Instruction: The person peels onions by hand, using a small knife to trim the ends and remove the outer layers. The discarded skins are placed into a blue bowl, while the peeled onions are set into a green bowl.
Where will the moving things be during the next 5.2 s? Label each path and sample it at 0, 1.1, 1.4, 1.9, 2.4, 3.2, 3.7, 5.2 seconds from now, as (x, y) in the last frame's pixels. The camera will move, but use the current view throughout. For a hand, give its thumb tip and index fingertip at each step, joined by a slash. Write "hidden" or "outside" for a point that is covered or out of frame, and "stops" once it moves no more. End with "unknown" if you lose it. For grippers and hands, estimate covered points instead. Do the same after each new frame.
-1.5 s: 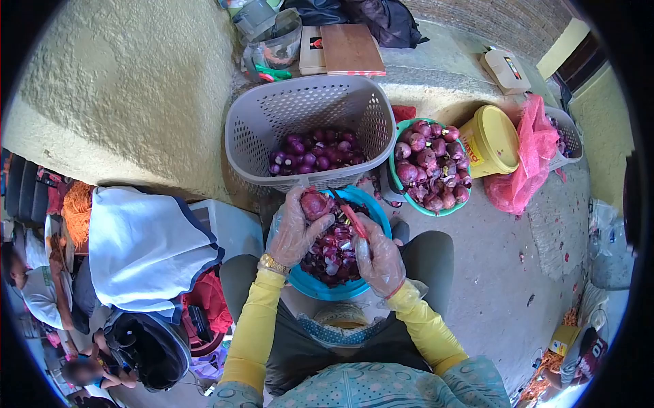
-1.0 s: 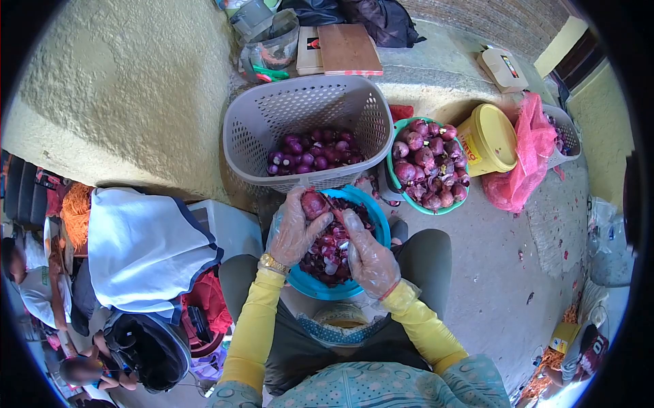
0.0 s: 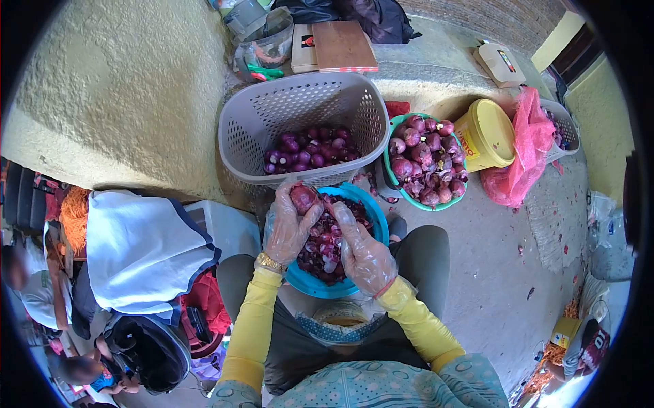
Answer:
red onion: (305, 198) (307, 199) (287, 192) (280, 183) (282, 169) (298, 175) (310, 180) (309, 180)
small pink-handled knife: (330, 208) (331, 214) (345, 207) (321, 158) (328, 158) (331, 169) stops
left hand: (320, 208)/(294, 180) (325, 209)/(300, 181) (294, 191)/(281, 177) (259, 168)/(282, 168) (257, 158)/(280, 154) (275, 161)/(297, 155) (293, 163)/(314, 159) (304, 172)/(309, 161)
right hand: (348, 244)/(343, 208) (344, 247)/(340, 211) (351, 233)/(358, 199) (329, 167)/(318, 166) (328, 167)/(319, 161) (317, 188)/(330, 179) (318, 176)/(326, 170) (320, 176)/(324, 182)

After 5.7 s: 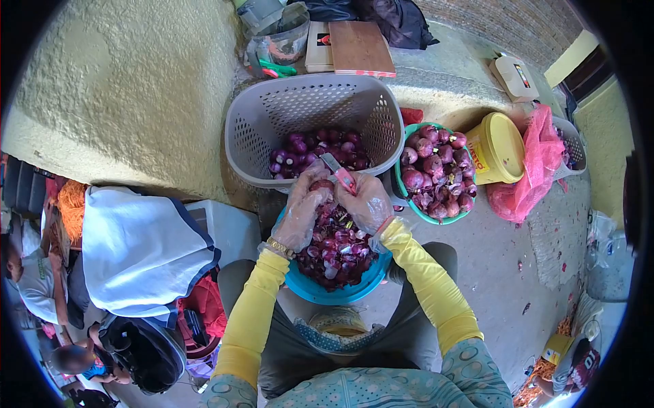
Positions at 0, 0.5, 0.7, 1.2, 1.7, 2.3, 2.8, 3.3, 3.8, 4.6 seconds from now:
red onion: (322, 191) (307, 185) (307, 186) (313, 192) (319, 199) (318, 203) (314, 203) stops
small pink-handled knife: (343, 176) (338, 166) (338, 169) (344, 184) (339, 194) (336, 196) (338, 198) (329, 203) stops
left hand: (323, 195)/(324, 170) (293, 174)/(308, 158) (288, 167)/(308, 160) (285, 166)/(316, 170) (298, 172)/(328, 179) (304, 183)/(324, 188) (294, 176)/(317, 179) (293, 183)/(311, 185) (293, 177)/(317, 186) (290, 178)/(317, 186)
right hand: (338, 190)/(340, 194) (338, 173)/(334, 176) (340, 174)/(330, 175) (324, 211)/(346, 190) (320, 220)/(342, 196) (317, 220)/(344, 203) (322, 215)/(342, 206) (311, 216)/(333, 208) (316, 227)/(339, 209) (314, 224)/(334, 206)

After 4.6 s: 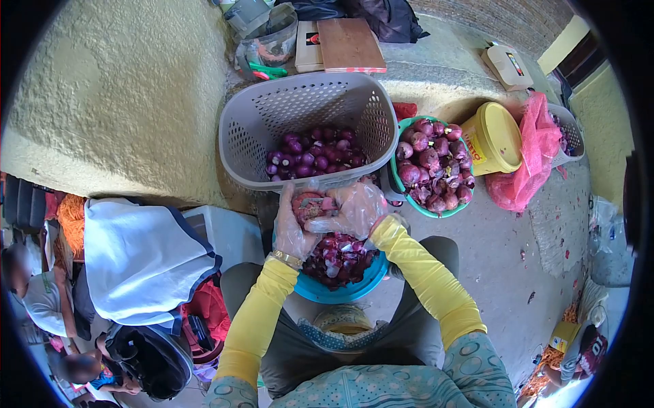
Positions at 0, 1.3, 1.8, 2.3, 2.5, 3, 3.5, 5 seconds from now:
red onion: (308, 207) (306, 203) (296, 205) (297, 207) (294, 206) (305, 203) (295, 200) (280, 191)
left hand: (285, 180)/(312, 186) (293, 175)/(313, 184) (277, 186)/(291, 184) (280, 180)/(296, 188) (269, 184)/(288, 189) (289, 179)/(307, 180) (267, 185)/(288, 181) (257, 172)/(280, 168)
right hand: (310, 225)/(330, 205) (315, 214)/(334, 205) (298, 218)/(319, 218) (303, 223)/(327, 211) (299, 216)/(319, 217) (308, 217)/(320, 200) (301, 211)/(309, 217) (332, 223)/(341, 217)

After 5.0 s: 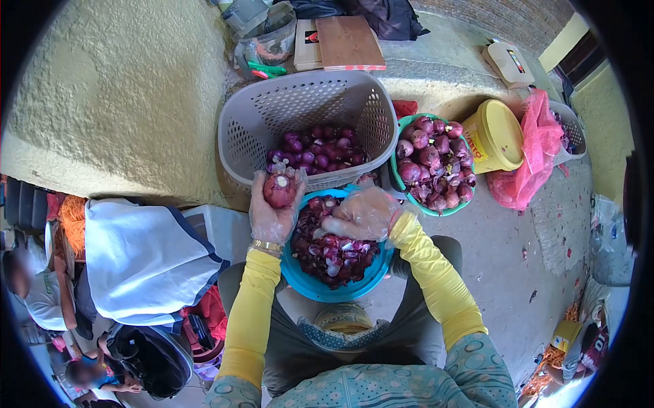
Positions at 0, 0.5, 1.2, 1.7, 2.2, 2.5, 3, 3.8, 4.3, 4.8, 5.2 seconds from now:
red onion: (279, 190) (300, 193) (306, 197) (301, 194) (286, 186) (276, 185) (274, 184) (275, 178) stops
small pink-handled knife: hidden (333, 189) (335, 194) (333, 214) (336, 206) (338, 201) (336, 216) (329, 150) (321, 159) (314, 158) (312, 161)
left hand: (256, 171)/(278, 167) (283, 168)/(302, 165) (292, 171)/(314, 170) (281, 168)/(304, 168) (268, 167)/(289, 165) (254, 165)/(277, 163) (250, 166)/(275, 164) (248, 163)/(277, 159) stops
right hand: (331, 222)/(340, 216) (315, 212)/(323, 188) (317, 208)/(336, 204) (322, 233)/(343, 220) (329, 191)/(331, 201) (326, 210)/(343, 209) (342, 219)/(346, 216) (341, 158)/(330, 180) (333, 170)/(325, 184) (329, 183)/(316, 163) (329, 181)/(316, 164)

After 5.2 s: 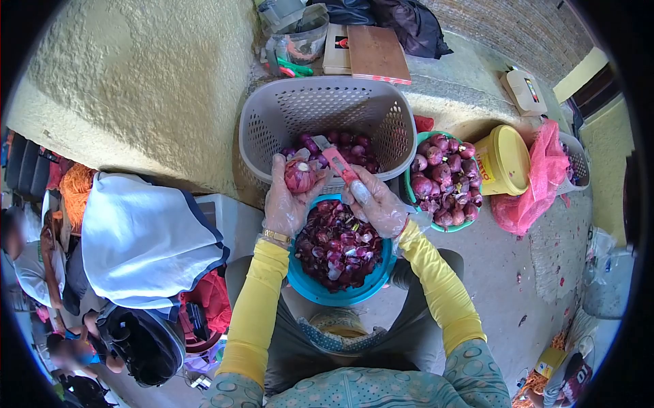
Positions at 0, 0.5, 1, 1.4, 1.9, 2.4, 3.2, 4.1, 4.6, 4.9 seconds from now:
red onion: (300, 175) (318, 188) (329, 198) (328, 196) (319, 193) (319, 190) (328, 199) (319, 187) (325, 198) (326, 198)
small pink-handled knife: (338, 163) (351, 170) (356, 197) (353, 203) (344, 232) (348, 223) (354, 197) (344, 218) (352, 199) (351, 202)
left hand: (275, 156)/(305, 155) (298, 160)/(326, 166) (319, 167)/(341, 177) (317, 167)/(336, 181) (304, 164)/(323, 171) (308, 170)/(315, 168) (322, 173)/(330, 178) (309, 166)/(319, 165) (317, 169)/(330, 180) (314, 170)/(327, 180)
right hand: (353, 184)/(341, 167) (358, 186)/(353, 166) (336, 217)/(351, 197) (334, 218)/(356, 205) (333, 247)/(353, 232) (341, 246)/(356, 228) (336, 216)/(351, 208) (332, 238)/(351, 222) (334, 222)/(352, 201) (333, 221)/(352, 205)

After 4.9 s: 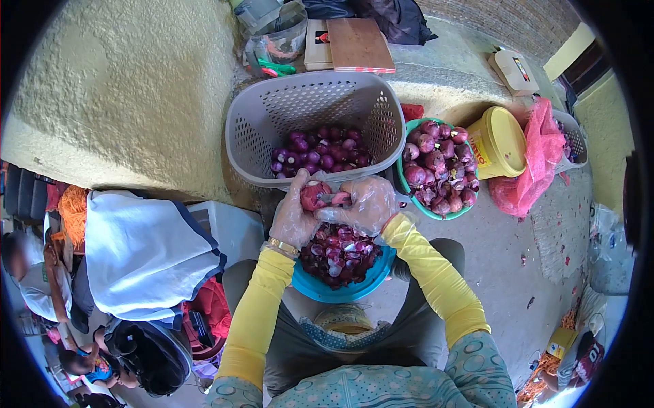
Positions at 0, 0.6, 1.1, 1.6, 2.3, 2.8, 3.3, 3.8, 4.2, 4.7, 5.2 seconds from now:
red onion: (315, 196) (317, 198) (309, 188) (317, 196) (323, 185) (306, 182) (313, 184) (312, 188) (313, 188) (310, 188) (305, 184)
small pink-handled knife: (340, 198) (340, 206) (336, 214) (341, 191) (338, 217) (335, 225) (346, 184) (344, 187) (343, 187) (339, 207) (340, 207)
left hand: (300, 169)/(314, 178) (302, 170)/(319, 176) (296, 167)/(308, 165) (311, 173)/(318, 169) (314, 177)/(324, 167) (290, 166)/(308, 162) (295, 166)/(313, 160) (301, 172)/(314, 163) (301, 171)/(315, 164) (299, 170)/(309, 162) (287, 166)/(302, 161)
right hand: (323, 219)/(342, 201) (324, 224)/(344, 210) (325, 238)/(342, 217) (323, 215)/(340, 196) (326, 240)/(340, 222) (330, 248)/(353, 224) (326, 205)/(344, 190) (326, 206)/(341, 191) (327, 201)/(336, 186) (326, 219)/(340, 213) (328, 222)/(337, 212)

